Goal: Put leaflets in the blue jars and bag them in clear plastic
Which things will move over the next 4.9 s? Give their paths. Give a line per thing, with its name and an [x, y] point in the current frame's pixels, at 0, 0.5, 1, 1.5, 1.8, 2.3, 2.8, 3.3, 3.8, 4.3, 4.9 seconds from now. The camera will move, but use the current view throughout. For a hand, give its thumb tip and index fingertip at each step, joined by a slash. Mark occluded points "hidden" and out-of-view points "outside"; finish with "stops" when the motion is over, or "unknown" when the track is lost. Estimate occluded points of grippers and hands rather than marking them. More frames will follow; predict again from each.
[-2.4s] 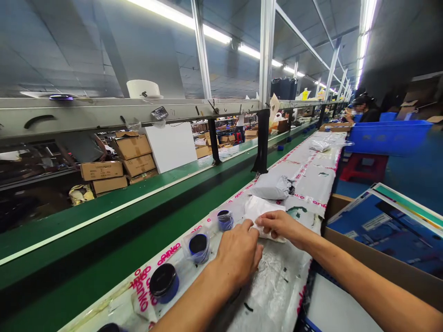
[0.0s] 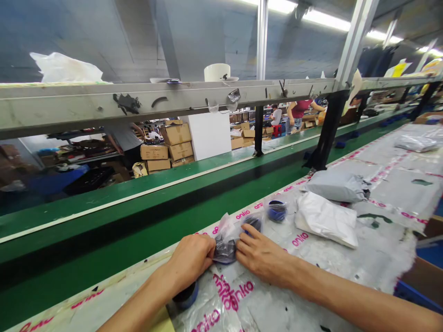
blue jar with black lid: [224, 251] [214, 227] [231, 233] [223, 230] [229, 228] [225, 233] stops
clear plastic bag: [225, 240] [215, 224] [230, 227] [221, 225] [227, 225] [222, 227] stops
clear plastic bag: hidden hidden hidden hidden hidden [310, 216] [335, 209] [300, 213] [192, 240] [182, 260] [188, 278]
left hand: [206, 262]/[209, 263] [215, 236]/[207, 238] [212, 221]/[206, 236] [226, 236]/[220, 232] [232, 228]/[223, 236] [314, 250]/[312, 238] [323, 242]/[320, 233] [326, 224]/[300, 214] [175, 248]/[175, 245] [163, 290]/[167, 292] [158, 315]/[167, 319]
right hand: [240, 255]/[243, 260] [223, 228]/[223, 232] [241, 202]/[234, 201] [314, 228]/[318, 222] [308, 216]/[309, 221] [307, 216]/[312, 222] [334, 202]/[333, 208] [306, 206]/[306, 215] [207, 231]/[209, 237] [196, 271]/[196, 274] [204, 296]/[206, 298]

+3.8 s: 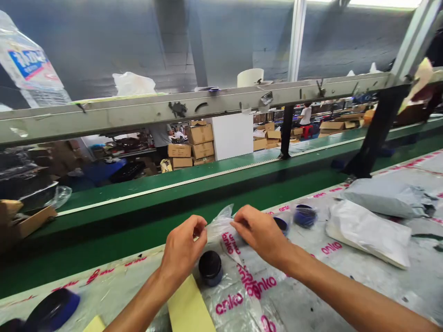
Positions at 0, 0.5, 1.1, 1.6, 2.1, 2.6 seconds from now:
blue jar with black lid: [210, 267] [210, 267] [210, 269] [204, 240] [212, 241] [214, 248]
clear plastic bag: [220, 225] [209, 241] [214, 259] [205, 236] [212, 235] [216, 245]
left hand: [205, 229]/[205, 228] [194, 262]/[197, 265] [189, 281]/[196, 286] [199, 252]/[197, 259] [199, 228]/[195, 240] [216, 264]/[219, 229]
right hand: [233, 220]/[235, 225] [222, 253]/[221, 256] [227, 276]/[229, 278] [217, 247]/[219, 254] [220, 213]/[216, 211] [237, 241]/[231, 215]

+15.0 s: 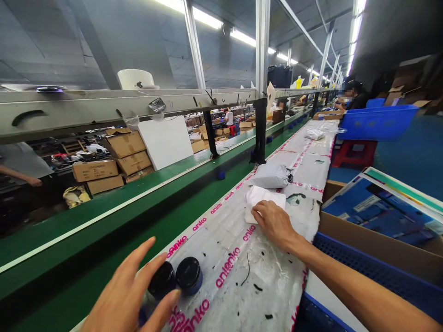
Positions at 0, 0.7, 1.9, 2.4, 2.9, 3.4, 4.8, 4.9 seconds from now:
blue jar with black lid: [189, 275] [189, 275] [189, 275] [189, 275] [191, 278] [193, 269] [211, 236] [214, 233]
clear plastic bag: hidden [264, 203] [183, 244] [183, 263] [184, 273] [188, 263] [212, 234] [215, 231]
right hand: [252, 211]/[251, 216] [264, 200]/[266, 206] [200, 233]/[202, 236] [205, 267]/[207, 267] [208, 283]/[210, 285] [206, 267]/[210, 271] [256, 218]/[255, 223] [255, 216]/[255, 220]

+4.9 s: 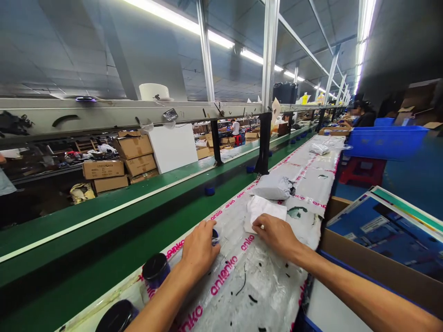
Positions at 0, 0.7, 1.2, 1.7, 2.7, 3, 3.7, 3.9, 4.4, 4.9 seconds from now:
blue jar with black lid: [156, 270] [156, 270] [156, 270] [156, 270] [144, 262] [151, 261] [177, 256] stops
clear plastic bag: [254, 222] [266, 213] [200, 218] [159, 256] [154, 252] [157, 252] [177, 250] [173, 249] stops
clear plastic bag: hidden hidden hidden hidden hidden hidden hidden [257, 219] [266, 213] [255, 221]
left hand: [214, 244]/[215, 224] [263, 237]/[262, 226] [195, 220]/[187, 215] [136, 275]/[134, 277] [145, 273]/[139, 282] [135, 252]/[135, 263] [174, 232]/[167, 249] [225, 238]/[219, 246] [259, 234]/[260, 223] [242, 223]/[243, 224]
right hand: [256, 225]/[255, 229] [267, 207]/[269, 211] [207, 220]/[211, 220] [172, 259]/[170, 262] [164, 253]/[166, 259] [171, 229]/[171, 231] [256, 226]/[257, 227] [256, 223]/[258, 225] [266, 213]/[268, 219] [251, 209]/[256, 211]

